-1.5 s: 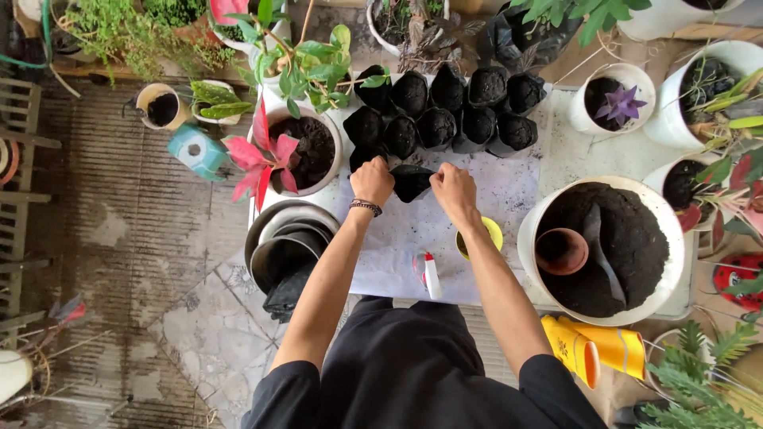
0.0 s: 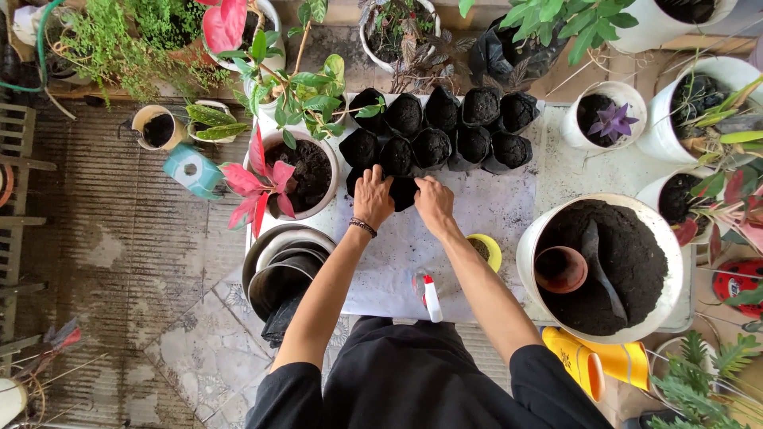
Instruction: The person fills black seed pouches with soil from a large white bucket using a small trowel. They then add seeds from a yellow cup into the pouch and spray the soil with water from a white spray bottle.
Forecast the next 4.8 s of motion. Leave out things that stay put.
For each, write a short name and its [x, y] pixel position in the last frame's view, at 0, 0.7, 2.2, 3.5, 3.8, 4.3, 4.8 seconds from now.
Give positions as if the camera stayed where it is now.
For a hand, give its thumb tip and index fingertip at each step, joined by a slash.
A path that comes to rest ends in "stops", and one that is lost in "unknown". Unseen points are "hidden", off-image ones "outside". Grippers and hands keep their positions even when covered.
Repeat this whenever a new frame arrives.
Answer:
black seed pouch: hidden hidden hidden [276, 309] [269, 301] [265, 299] [268, 291]
left hand: [388, 200]/[389, 184] [394, 192]/[395, 183] [289, 321]/[284, 298] [276, 307]/[273, 305] [265, 293]/[263, 295] [255, 279]/[255, 277] [244, 291]/[254, 293]
right hand: [419, 193]/[415, 183] [418, 198]/[415, 186] [333, 280]/[327, 269] [283, 305]/[282, 294] [273, 294]/[272, 287] [261, 286]/[268, 274] [282, 268]/[282, 270]

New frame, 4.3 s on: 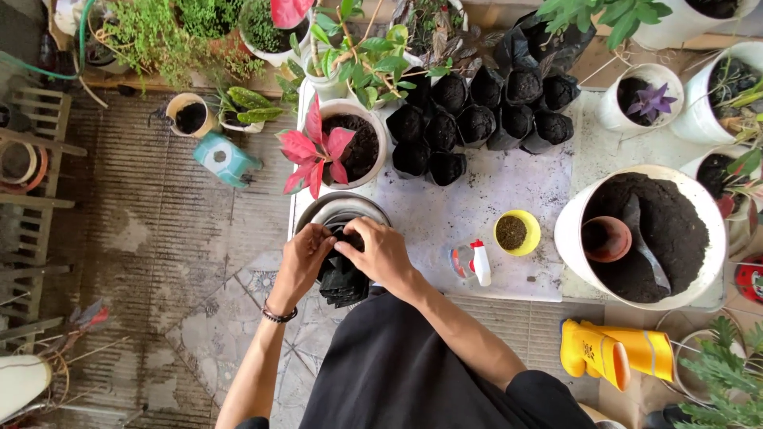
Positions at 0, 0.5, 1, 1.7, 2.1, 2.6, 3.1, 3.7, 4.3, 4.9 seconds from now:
black seed pouch: [341, 256] [343, 250] [334, 255] [376, 244] [547, 237] [669, 250] [629, 244] [608, 228] [605, 233] [629, 240]
small metal trowel: [641, 241] [641, 241] [641, 241] [641, 241] [641, 241] [641, 241] [641, 241] [641, 241] [641, 241] [650, 219]
left hand: [332, 237]/[329, 237] [319, 250]/[329, 251] [328, 253]/[318, 250] [355, 266]/[359, 238] [516, 251]/[528, 224] [630, 251]/[653, 234] [595, 246]/[611, 230] [587, 237]/[596, 228] [593, 236]/[605, 225] [585, 227]/[602, 217]
right hand: [340, 243]/[345, 233] [355, 229]/[357, 230] [353, 241]/[347, 254] [406, 238]/[402, 253] [569, 248]/[561, 238] [692, 264]/[686, 251] [650, 254]/[649, 241] [592, 244]/[588, 235] [578, 244]/[575, 231] [666, 244]/[657, 235]

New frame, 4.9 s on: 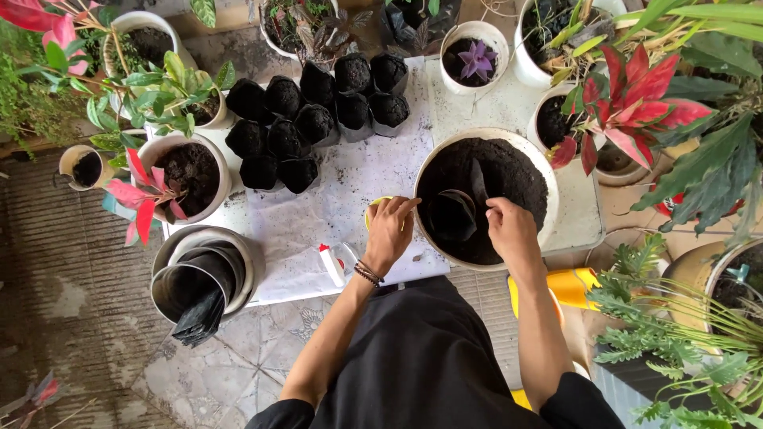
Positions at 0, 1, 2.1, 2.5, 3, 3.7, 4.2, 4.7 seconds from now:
small metal trowel: [479, 188] [478, 186] [552, 200] [517, 209] [500, 208] [512, 218] [474, 223] [465, 221]
left hand: [408, 214]/[421, 201] [440, 209]/[434, 203] [442, 231]/[450, 221] [443, 232]/[444, 227] [439, 233]/[441, 227] [448, 232]/[443, 231] [446, 235]/[441, 234] [452, 223]/[444, 211]
right hand: [490, 212]/[486, 203] [474, 214]/[467, 212] [565, 231]/[559, 236] [525, 223]/[522, 227] [513, 213]/[510, 210] [558, 242]/[544, 233] [493, 218]/[509, 226] [474, 219]/[493, 230]

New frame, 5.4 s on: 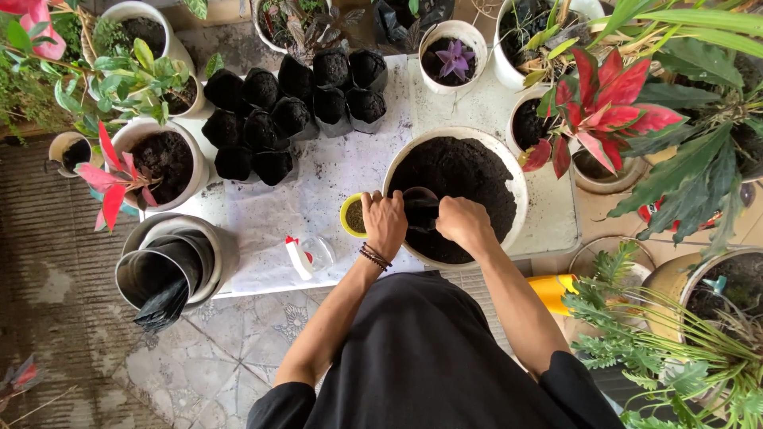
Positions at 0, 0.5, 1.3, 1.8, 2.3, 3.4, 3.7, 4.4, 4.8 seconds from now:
small metal trowel: [428, 226] [448, 221] [456, 191] [452, 192] [460, 178] [443, 217] [439, 219] [492, 213] [469, 187]
left hand: [396, 208]/[398, 205] [405, 200]/[398, 200] [399, 227]/[405, 220] [399, 228]/[406, 222] [403, 227]/[406, 222] [406, 228]/[403, 230] [420, 214]/[420, 199] [434, 195]/[434, 191] [428, 195]/[430, 187]
right hand: [443, 219]/[452, 232] [476, 233]/[484, 249] [467, 205]/[463, 200] [458, 202]/[456, 197] [479, 202]/[477, 197] [468, 217]/[474, 218] [459, 215]/[468, 219] [518, 236]/[514, 246] [481, 204]/[479, 211]

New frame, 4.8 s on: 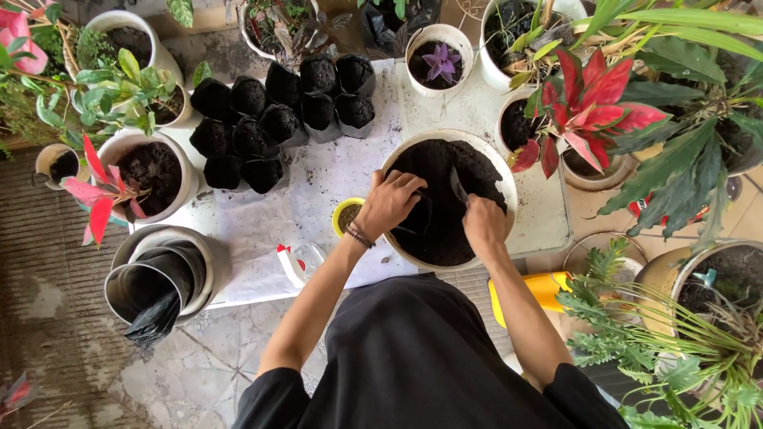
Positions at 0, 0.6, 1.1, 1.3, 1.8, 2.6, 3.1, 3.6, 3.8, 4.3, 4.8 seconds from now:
small metal trowel: [459, 187] [446, 196] [463, 187] [466, 194] [431, 221] [423, 213] [423, 213] [446, 212] [491, 187] [449, 198] [453, 183]
left hand: [418, 197]/[420, 189] [394, 229]/[396, 225] [401, 231]/[396, 229] [401, 231]/[397, 229] [403, 233]/[397, 232] [402, 231]/[396, 232] [402, 231]/[397, 231] [408, 229]/[401, 223] [403, 229]/[399, 229] stops
right hand: [471, 204]/[469, 211] [453, 198]/[449, 195] [486, 211]/[484, 208] [503, 220]/[495, 218] [459, 227]/[475, 241] [451, 203]/[452, 208] [446, 208]/[451, 218] [485, 220]/[494, 242] [515, 209]/[511, 220] [460, 207]/[455, 213] [468, 205]/[466, 201]

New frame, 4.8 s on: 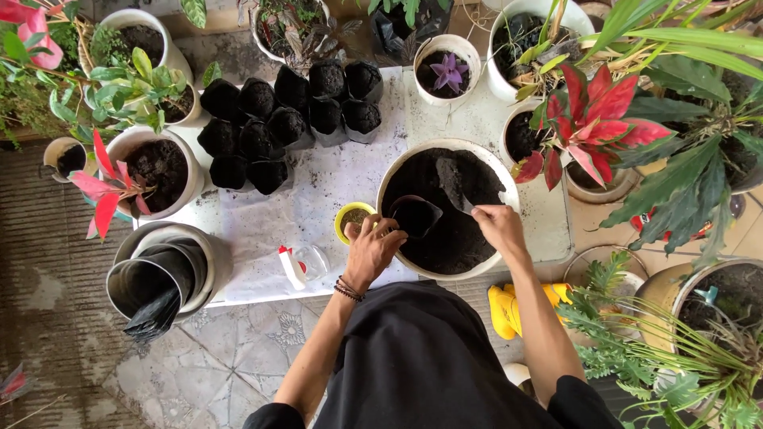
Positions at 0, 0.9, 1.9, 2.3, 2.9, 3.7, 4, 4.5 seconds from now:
small metal trowel: [457, 191] [435, 229] [425, 218] [421, 220] [420, 221] [432, 225] [431, 224] [500, 199]
left hand: [404, 237]/[401, 237] [406, 239]/[400, 239] [403, 238]/[398, 238] [395, 210]/[391, 205] [390, 208]/[390, 203] [402, 234]/[407, 233] [402, 230]/[401, 238] [408, 236]/[402, 239]
right hand: [470, 213]/[469, 209] [467, 231]/[471, 240] [450, 210]/[452, 214] [449, 216]/[452, 226] [450, 219]/[454, 230] [459, 216]/[464, 224] [451, 214]/[456, 223] [524, 225]/[520, 227]

